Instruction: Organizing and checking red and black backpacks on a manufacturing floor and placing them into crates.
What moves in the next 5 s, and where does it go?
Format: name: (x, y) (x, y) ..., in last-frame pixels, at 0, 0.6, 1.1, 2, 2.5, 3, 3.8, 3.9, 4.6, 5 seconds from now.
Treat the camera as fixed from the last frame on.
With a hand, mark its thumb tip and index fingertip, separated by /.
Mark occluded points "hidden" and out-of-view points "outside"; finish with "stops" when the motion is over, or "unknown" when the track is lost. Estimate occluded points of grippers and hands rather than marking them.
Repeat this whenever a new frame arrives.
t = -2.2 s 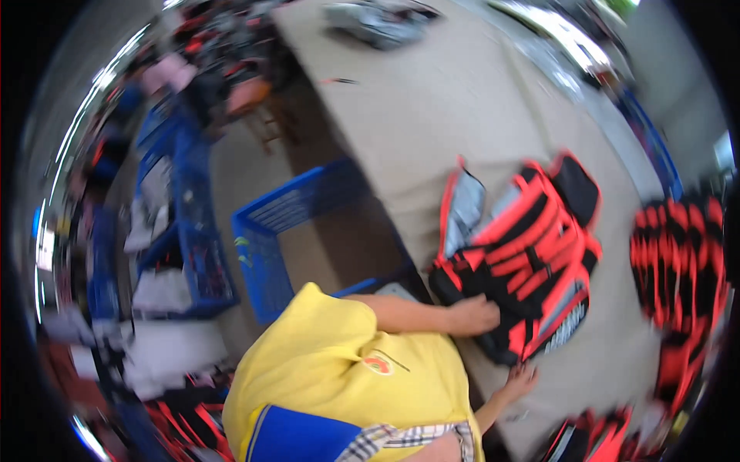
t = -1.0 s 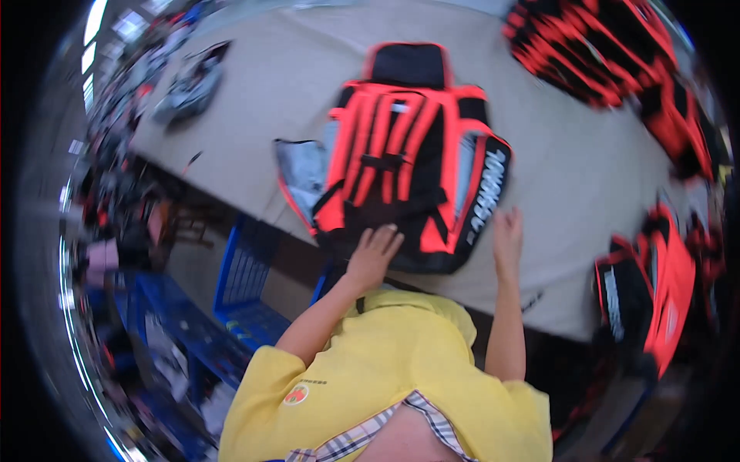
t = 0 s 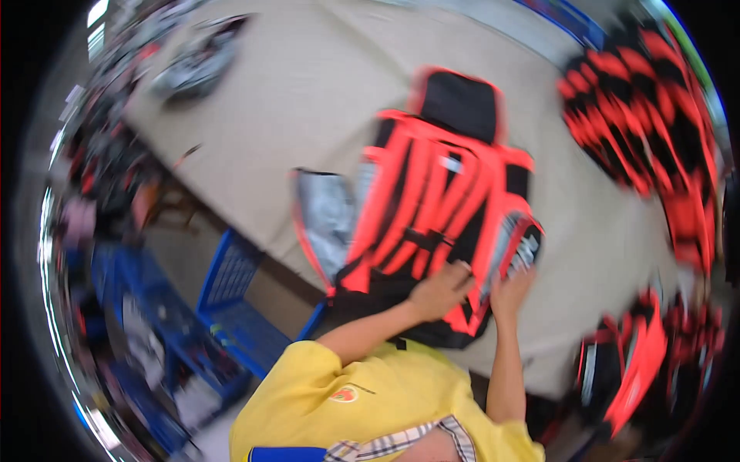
red and black Rossignol backpack: (430, 219) (453, 219) (461, 222) (471, 225) (477, 231) (455, 224) (428, 224) (431, 220) (430, 231) (449, 228)
left hand: (463, 302)/(473, 279) (484, 247)/(485, 235) (477, 241)/(470, 237) (492, 253)/(486, 264) (482, 251)/(489, 251) (483, 279)/(489, 267) (459, 269)/(463, 242) (464, 267)/(466, 241) (446, 303)/(448, 285) (497, 300)/(492, 274)
right hand: (498, 275)/(519, 260) (535, 290)/(525, 290) (534, 296)/(522, 291) (513, 331)/(514, 324) (509, 328)/(507, 319) (518, 336)/(513, 329) (525, 322)/(515, 316) (530, 316)/(519, 309) (476, 289)/(474, 272) (488, 293)/(493, 270)

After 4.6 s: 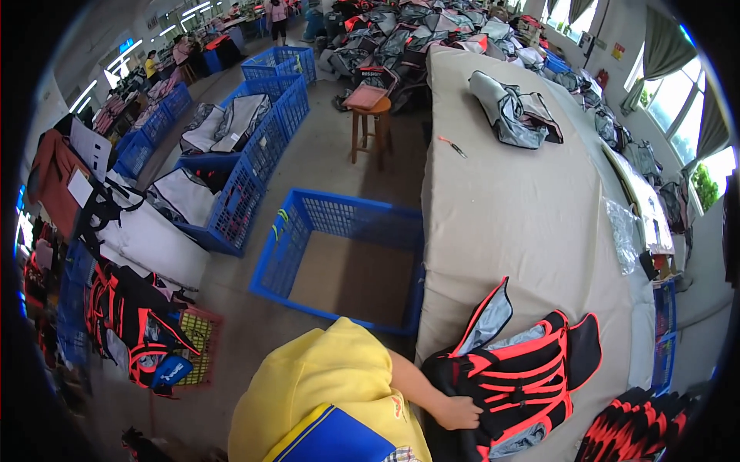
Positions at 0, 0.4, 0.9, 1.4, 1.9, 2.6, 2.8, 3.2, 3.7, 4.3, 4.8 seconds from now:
red and black Rossignol backpack: (509, 387) (557, 399) (530, 385) (508, 399) (509, 399) (511, 398) (510, 398) (517, 391) (506, 396) (503, 405) (515, 400)
left hand: (462, 429)/(475, 422) (563, 443)/(569, 431) (444, 416)/(433, 419) (425, 364)/(466, 349) (433, 377)/(454, 384) (428, 374)/(449, 382) (424, 368)/(448, 378) (424, 365)/(449, 370) (434, 374)/(456, 381) (423, 393)/(439, 399) (436, 415)/(461, 412)
right hand: (494, 440)/(495, 430) (517, 445)/(523, 438) (471, 425)/(495, 399) (416, 461)/outside (458, 424)/(478, 425) (484, 385)/(494, 386) (512, 402)/(521, 417) (501, 405)/(504, 403) (418, 448)/(434, 437) (396, 450)/(417, 441) (476, 431)/(490, 427)

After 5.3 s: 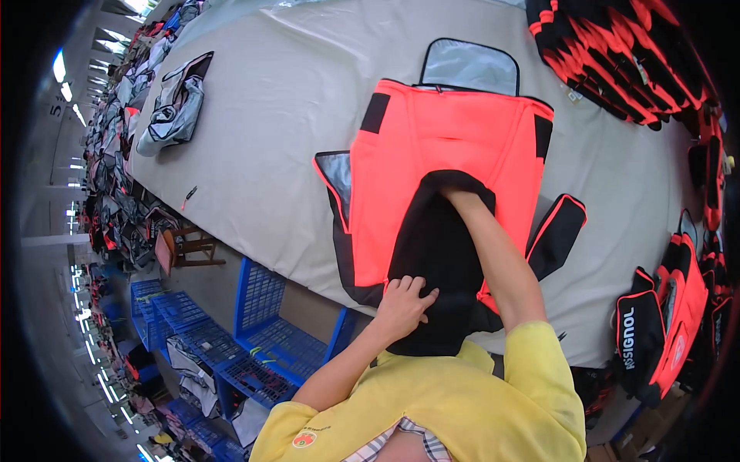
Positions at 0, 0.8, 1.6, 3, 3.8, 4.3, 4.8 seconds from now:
red and black Rossignol backpack: (445, 202) (448, 192) (433, 201) (441, 189) (444, 190) (445, 187) (437, 182)
left hand: (428, 319)/(439, 290) (438, 189)/(441, 181) (437, 183)/(442, 176) (387, 125)/(376, 105) (416, 128)/(414, 117) (443, 107)/(436, 98) (458, 194)/(439, 187)
right hand: (433, 185)/(434, 185) (440, 199)/(442, 197) (439, 309)/(437, 302) (483, 196)/(494, 176) (443, 115)/(444, 112) (511, 100)/(515, 96) (491, 178)/(513, 184)

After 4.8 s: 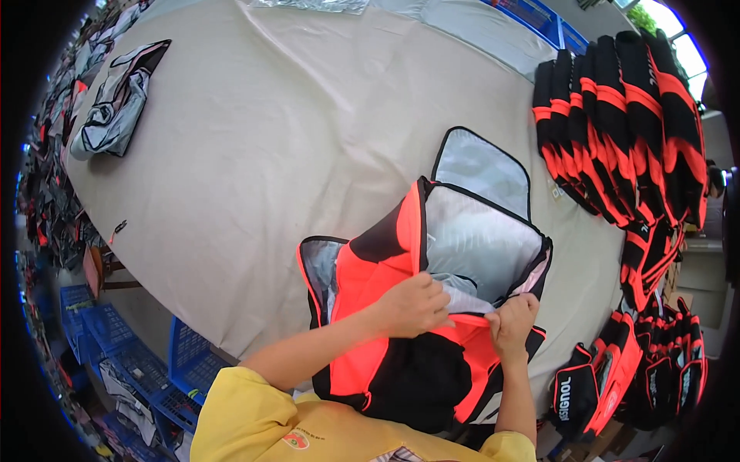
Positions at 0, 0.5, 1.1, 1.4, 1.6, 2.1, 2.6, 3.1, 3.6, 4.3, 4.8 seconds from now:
red and black Rossignol backpack: (425, 306) (439, 336) (437, 348) (433, 358) (440, 365) (453, 364) (450, 381) (447, 372) (434, 386) (413, 374) (428, 381)
left hand: (447, 326)/(429, 317) (431, 380)/(417, 371) (400, 363)/(380, 358) (399, 372)/(377, 368) (395, 377)/(376, 379) (410, 375)/(388, 381) (538, 291)/(539, 283) (524, 286)/(521, 281) (467, 373)/(476, 373) (412, 409)/(410, 408) (398, 401)/(400, 398)
right hand: (483, 313)/(499, 317) (459, 373)/(477, 380) (398, 391)/(411, 396) (401, 398)/(413, 399) (424, 399)/(440, 404) (452, 400)/(467, 408) (416, 414)/(433, 424) (420, 413)/(437, 420) (486, 382)/(512, 364) (427, 419)/(465, 405) (414, 417)/(446, 401)

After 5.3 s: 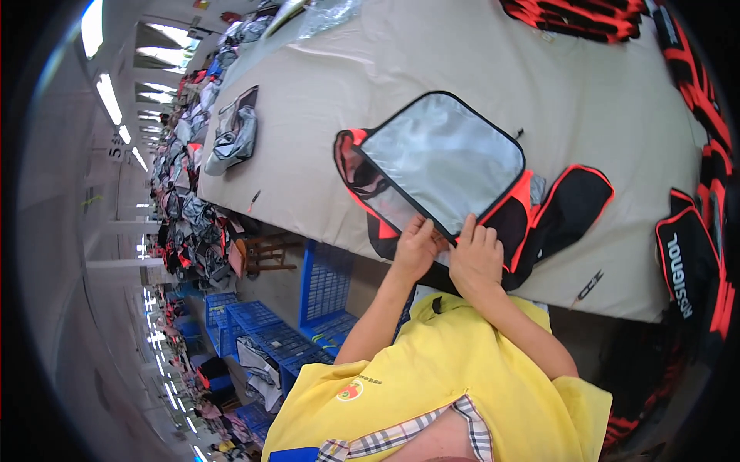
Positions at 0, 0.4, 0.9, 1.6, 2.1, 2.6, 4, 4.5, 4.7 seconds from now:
red and black Rossignol backpack: (445, 202) (444, 206) (445, 213) (453, 200) (454, 202) (472, 202) (448, 195) (433, 189) (422, 192)
roll of masking tape: hidden hidden hidden hidden hidden hidden (626, 204) (454, 153) (452, 176)
left hand: (429, 219)/(439, 209) (440, 212)/(435, 209) (453, 179)/(451, 172) (471, 145)/(472, 147) (468, 148)/(472, 147) (451, 140)/(450, 139) (448, 163)/(447, 159) (443, 156)/(444, 144) (435, 168)/(438, 163)
right hand: (454, 249)/(474, 216) (463, 245)/(479, 213) (485, 204)/(492, 187) (500, 172)/(508, 169) (503, 169)/(511, 155) (582, 205)/(586, 200) (631, 214)/(628, 208) (454, 178)/(458, 172) (451, 205)/(449, 195)

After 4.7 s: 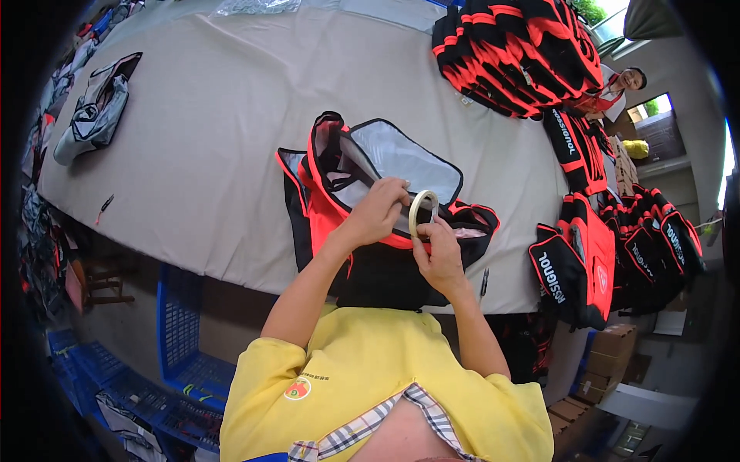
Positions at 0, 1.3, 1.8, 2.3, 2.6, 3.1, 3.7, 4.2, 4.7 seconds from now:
roll of masking tape: (423, 214) (405, 219) (409, 214) (464, 170) (468, 163) (474, 153) (465, 154) (457, 155) (475, 156)
left hand: (399, 203)/(401, 199) (396, 211)/(403, 203) (399, 204)/(404, 200) (409, 184)/(411, 164) (420, 176)/(421, 170) (422, 177)/(418, 166) (426, 174)/(424, 172) (432, 176)/(431, 170) (424, 184)/(421, 179)
right hand: (417, 239)/(420, 231) (407, 229)/(409, 227) (416, 221)/(418, 213) (453, 168)/(454, 170) (439, 173)/(449, 171) (431, 164)/(437, 166) (457, 169)/(460, 168) (461, 143)/(462, 141) (459, 176)/(453, 167)

